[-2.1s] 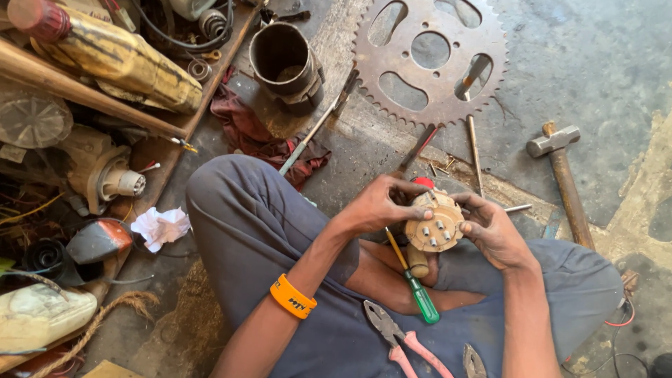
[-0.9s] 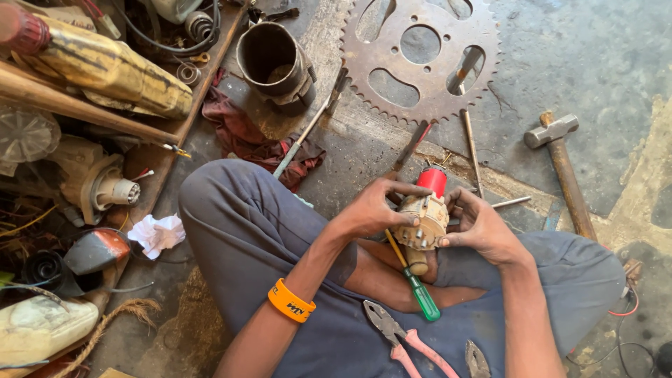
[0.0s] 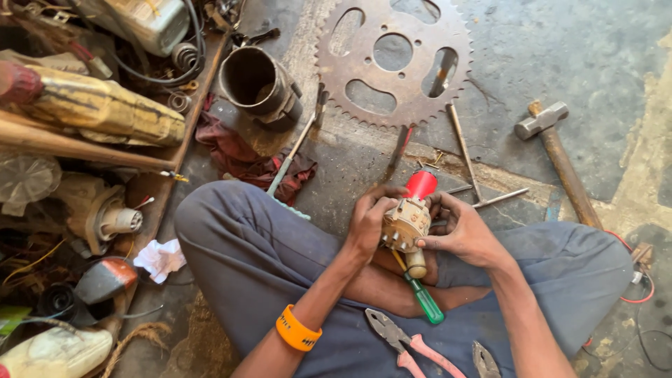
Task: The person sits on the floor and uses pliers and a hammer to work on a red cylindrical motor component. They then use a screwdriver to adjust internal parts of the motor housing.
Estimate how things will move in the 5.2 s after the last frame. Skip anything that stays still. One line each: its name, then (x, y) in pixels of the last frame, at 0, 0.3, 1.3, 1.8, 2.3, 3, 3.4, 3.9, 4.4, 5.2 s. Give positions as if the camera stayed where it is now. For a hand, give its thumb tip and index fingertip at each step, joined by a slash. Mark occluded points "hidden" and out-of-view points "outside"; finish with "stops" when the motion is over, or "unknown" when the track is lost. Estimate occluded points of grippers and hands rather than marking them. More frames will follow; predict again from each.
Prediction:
red motor with beige gear housing: (410, 213) (424, 218) (475, 283) (472, 285) (482, 282) (479, 280) (471, 271) (434, 197) (437, 184) (399, 188)
left hand: (396, 199)/(405, 194) (399, 225)/(413, 186) (446, 301)/(467, 225) (465, 297)/(465, 264) (469, 289)/(464, 260) (468, 288)/(465, 254) (468, 282)/(459, 248) (447, 201)/(429, 172) (448, 194)/(436, 173) (404, 194)/(404, 176)
right hand: (418, 244)/(419, 208) (453, 227)/(431, 196) (515, 275)/(490, 242) (459, 306)/(468, 253) (467, 296)/(480, 254) (462, 295)/(476, 250) (446, 293)/(461, 239) (412, 225)/(410, 172) (408, 215)/(404, 169) (396, 210)/(396, 158)

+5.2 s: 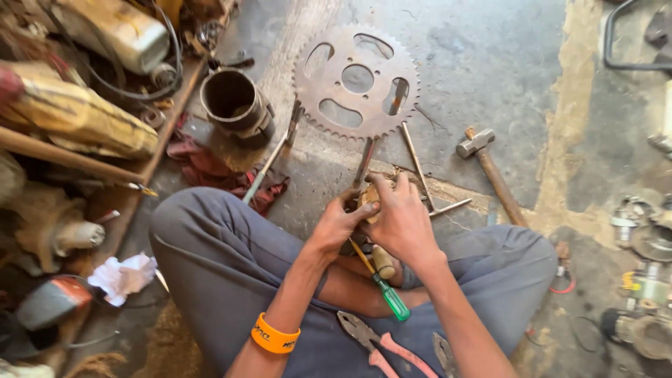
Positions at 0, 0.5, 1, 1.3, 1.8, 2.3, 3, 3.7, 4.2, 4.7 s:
red motor with beige gear housing: (373, 202) (367, 201) (371, 211) (388, 224) stops
thin metal screw: hidden hidden hidden (378, 181) (404, 181) (403, 207) (393, 218) stops
left hand: (378, 207)/(374, 195) (358, 199)/(355, 189) (366, 211)/(356, 195) (403, 240)/(378, 210) (402, 238)/(377, 206) (412, 237)/(384, 205) stops
right hand: (373, 220)/(373, 174) (473, 175)/(469, 172) (393, 185)/(395, 178) (382, 186)/(385, 180) (408, 182)/(396, 172) (419, 216)/(415, 204) (408, 222)/(405, 208) stops

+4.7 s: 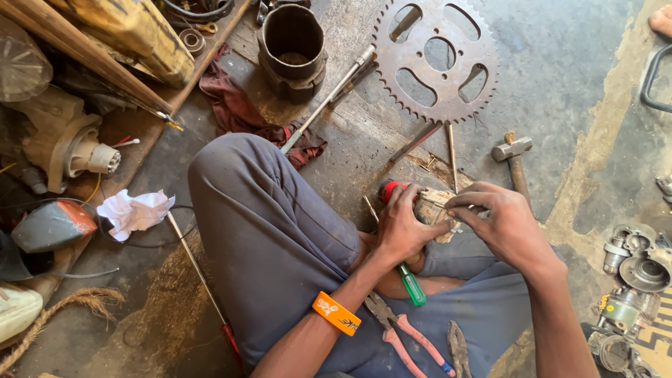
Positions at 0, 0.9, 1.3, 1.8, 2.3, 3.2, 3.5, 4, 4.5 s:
red motor with beige gear housing: (425, 207) (425, 206) (426, 207) (425, 205) (434, 206) (441, 209) (436, 208) (436, 201) (437, 199)
screwdriver with green handle and yellow shaft: (400, 265) (400, 265) (400, 265) (400, 265) (400, 265) (555, 328) (542, 278) (524, 257) (528, 257)
left hand: (449, 226)/(424, 191) (446, 234)/(424, 193) (450, 232)/(422, 184) (448, 226)/(421, 185) (447, 217)/(413, 176) (445, 213)/(427, 189) (440, 212)/(417, 183) (445, 208)/(420, 177) (446, 207)/(413, 170)
right hand: (457, 214)/(454, 204) (457, 224)/(455, 214) (460, 224)/(452, 212) (451, 215)/(448, 199) (450, 287)/(449, 272) (540, 323)/(550, 297) (558, 305)/(565, 271) (537, 279)/(531, 242) (537, 278)/(535, 242)

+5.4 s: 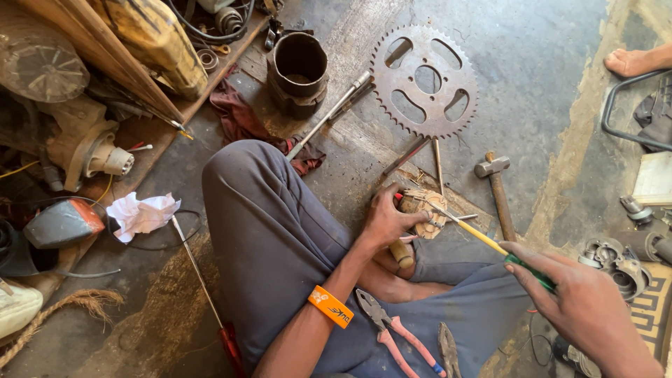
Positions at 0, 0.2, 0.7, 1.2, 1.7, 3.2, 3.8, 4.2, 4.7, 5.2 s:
screwdriver with green handle and yellow shaft: (501, 250) (504, 245) (505, 228) (504, 226) (508, 227) (504, 224) (506, 227) stops
right hand: (509, 273)/(509, 244) (519, 268)/(519, 240) (516, 246)/(542, 231) (512, 240)/(543, 228) (517, 243)/(537, 219) (509, 242)/(540, 233) (513, 245)/(541, 226) (514, 245)/(542, 227) (524, 251)/(547, 238) (525, 245)/(546, 236)

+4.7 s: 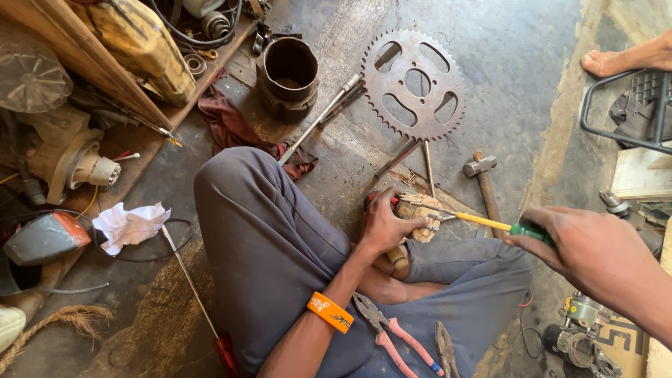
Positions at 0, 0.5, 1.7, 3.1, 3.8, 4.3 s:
red motor with beige gear housing: (415, 214) (414, 213) (412, 215) (406, 225) stops
screwdriver with green handle and yellow shaft: (503, 227) (502, 224) (506, 238) (450, 321) (439, 326) (440, 326)
left hand: (425, 223)/(393, 188) (428, 223)/(395, 188) (428, 229)/(406, 195) (412, 260)/(411, 217) stops
right hand: (518, 245)/(539, 231) (518, 239)/(538, 230) (520, 255)/(540, 248) (459, 337)/(453, 338) (442, 342)/(440, 336) (445, 340)/(438, 343)

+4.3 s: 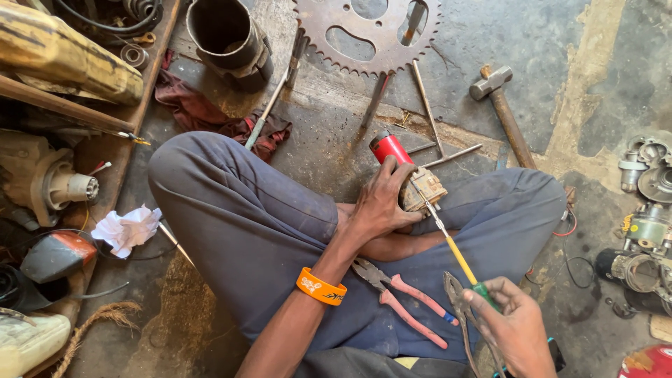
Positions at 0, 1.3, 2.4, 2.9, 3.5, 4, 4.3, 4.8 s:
screwdriver with green handle and yellow shaft: (469, 276) (477, 269) (482, 264) (482, 261) (496, 254) (499, 253) (501, 249) (495, 249)
thin metal screw: (420, 192) (418, 188) (417, 184) (418, 182) (420, 181) (420, 181) (419, 180) (416, 175)
left hand: (421, 216)/(415, 168) (423, 210)/(411, 165) (424, 208)/(411, 164) (427, 205)/(413, 161) (429, 204)/(410, 160) stops
right hand: (476, 291)/(470, 294) (483, 286)/(480, 283) (488, 280)/(489, 277) (496, 273)/(480, 276) (506, 274)/(510, 261) (510, 273)/(514, 270) (515, 254)/(512, 268) (511, 253)/(499, 262)

